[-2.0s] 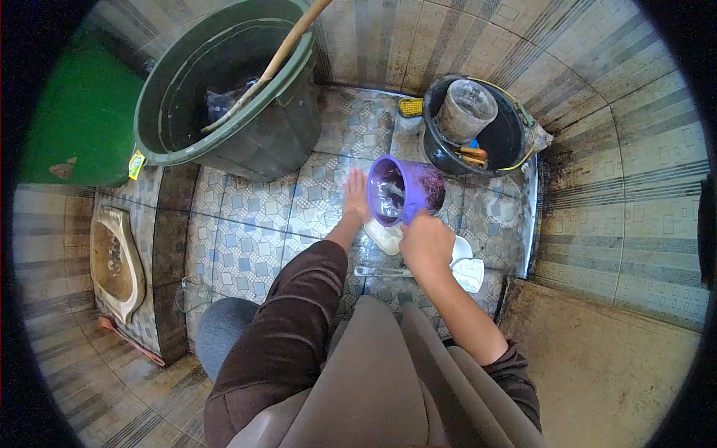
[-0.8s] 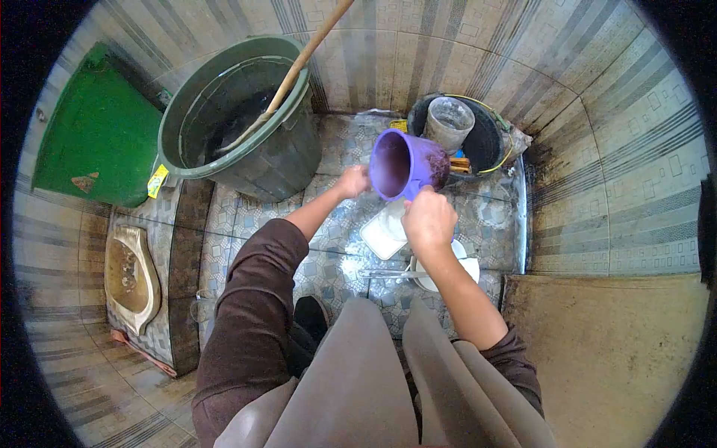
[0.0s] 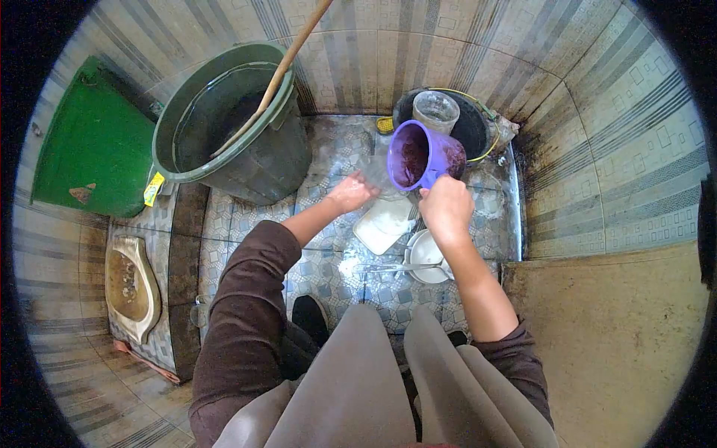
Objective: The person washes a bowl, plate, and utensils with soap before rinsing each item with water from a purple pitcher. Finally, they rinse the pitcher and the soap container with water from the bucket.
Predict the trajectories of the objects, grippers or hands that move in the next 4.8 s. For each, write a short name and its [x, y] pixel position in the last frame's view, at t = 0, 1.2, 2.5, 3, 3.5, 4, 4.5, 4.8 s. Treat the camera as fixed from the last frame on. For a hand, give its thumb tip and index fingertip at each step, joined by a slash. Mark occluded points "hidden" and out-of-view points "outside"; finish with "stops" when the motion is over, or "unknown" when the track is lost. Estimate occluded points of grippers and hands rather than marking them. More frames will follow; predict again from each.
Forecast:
purple plastic pitcher: [425, 157] [416, 142] [191, 130] [185, 137] [214, 81] [403, 198] [418, 196] [416, 174]
clear glass bowl: [379, 181] [386, 177] [226, 301] [221, 290] [219, 287] stops
clear glass bowl: [391, 215] [391, 215] [391, 215] [391, 215] [391, 215] [387, 209] [386, 205] [383, 175]
left hand: [367, 194]/[376, 191] [382, 188]/[390, 185] [247, 320]/[241, 306] [241, 304]/[237, 289] [268, 246]/[273, 230] [386, 224]/[390, 213] [380, 215]/[384, 212] [374, 168]/[380, 174]
right hand: [435, 197]/[439, 193] [432, 185]/[434, 185] [216, 132]/[212, 124] [206, 135]/[214, 131] [252, 84]/[264, 92] [429, 232]/[437, 230] [437, 233]/[447, 225] [433, 219]/[444, 210]

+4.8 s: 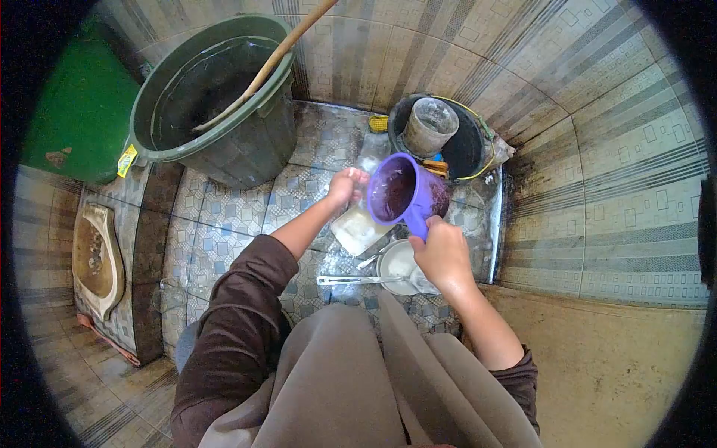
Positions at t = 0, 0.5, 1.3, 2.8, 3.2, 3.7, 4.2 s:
purple plastic pitcher: [407, 192] [421, 188] [415, 186] [287, 192] [190, 238] [238, 210] [375, 206]
clear glass bowl: [369, 179] [378, 185] [376, 183] [209, 242] [194, 271] stops
left hand: [360, 170]/[366, 177] [366, 184]/[366, 190] [368, 177]/[369, 182] [214, 257]/[215, 250] [202, 288]/[200, 274] [220, 264]/[219, 246] [351, 243]/[352, 240]
right hand: [417, 243]/[430, 233] [428, 237]/[443, 232] [424, 234]/[439, 230] [348, 253]/[354, 245] [241, 280]/[243, 270] [290, 273]/[295, 262] [391, 260]/[400, 253]

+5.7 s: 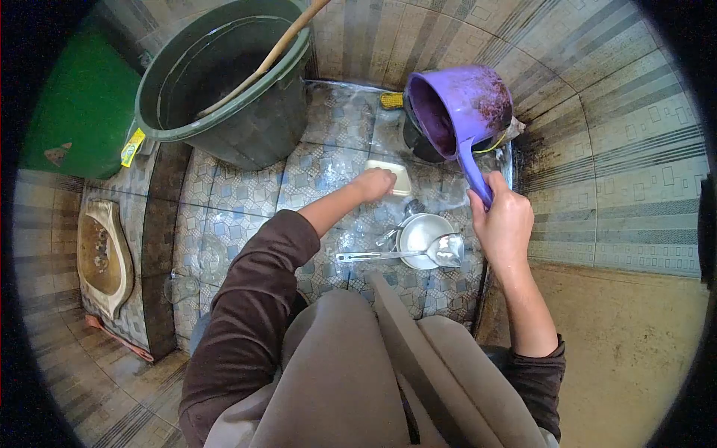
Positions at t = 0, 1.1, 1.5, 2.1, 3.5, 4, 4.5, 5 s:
purple plastic pitcher: [459, 112] [204, 70] [199, 39] [386, 140] [391, 175] [414, 150] [187, 46] [188, 38]
cream rectangular tray: [390, 177] [286, 179] [303, 181] [346, 173] [357, 160] [368, 146] [288, 137] [287, 170]
left hand: [389, 190]/[386, 185] [297, 199]/[305, 195] [314, 206]/[317, 201] [354, 196]/[356, 192] [347, 205]/[363, 185] [372, 170]/[373, 162] [343, 160]/[346, 140] [326, 183]/[331, 175]
right hand: [478, 194]/[488, 186] [225, 88]/[232, 83] [232, 35]/[237, 49] [424, 167]/[431, 169] [376, 215]/[386, 213] [405, 200]/[413, 194] [230, 76]/[234, 73] [218, 40]/[224, 42]

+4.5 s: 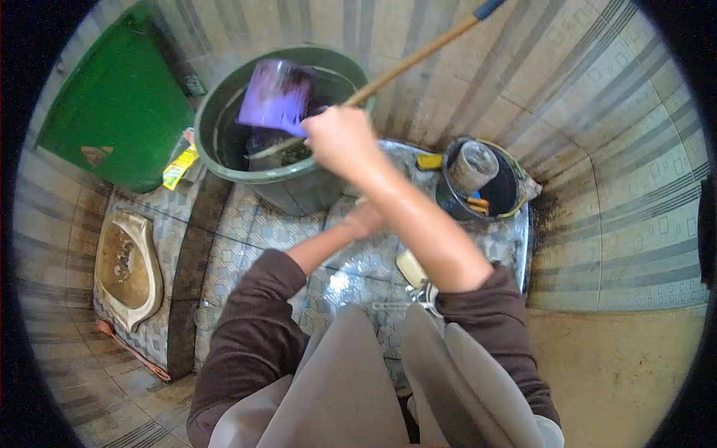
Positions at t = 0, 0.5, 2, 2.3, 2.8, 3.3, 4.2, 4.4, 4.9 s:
purple plastic pitcher: [277, 96] [277, 87] [496, 202] [497, 193] [443, 204] [342, 240] [416, 232] [456, 233] [503, 167]
cream rectangular tray: [367, 205] [382, 224] [433, 211] [415, 213] [291, 258] [236, 290] [231, 283] stops
cream rectangular tray: [411, 268] [411, 268] [411, 268] [411, 268] [411, 268] [411, 268] [422, 267] [422, 251] [415, 233]
left hand: [395, 222]/[398, 203] [381, 241]/[385, 235] [424, 212]/[428, 211] [417, 201]/[415, 194] [290, 291]/[290, 284] [256, 311]/[255, 309] [400, 255]/[394, 254] [409, 239]/[401, 236] [410, 224]/[401, 216]
right hand: [319, 138]/[320, 136] [308, 99]/[311, 101] [498, 235]/[505, 225] [515, 222]/[517, 215] [503, 238]/[496, 228] [427, 282]/[421, 264] [461, 284]/[462, 271] [474, 284]/[478, 271] [498, 245]/[503, 232]

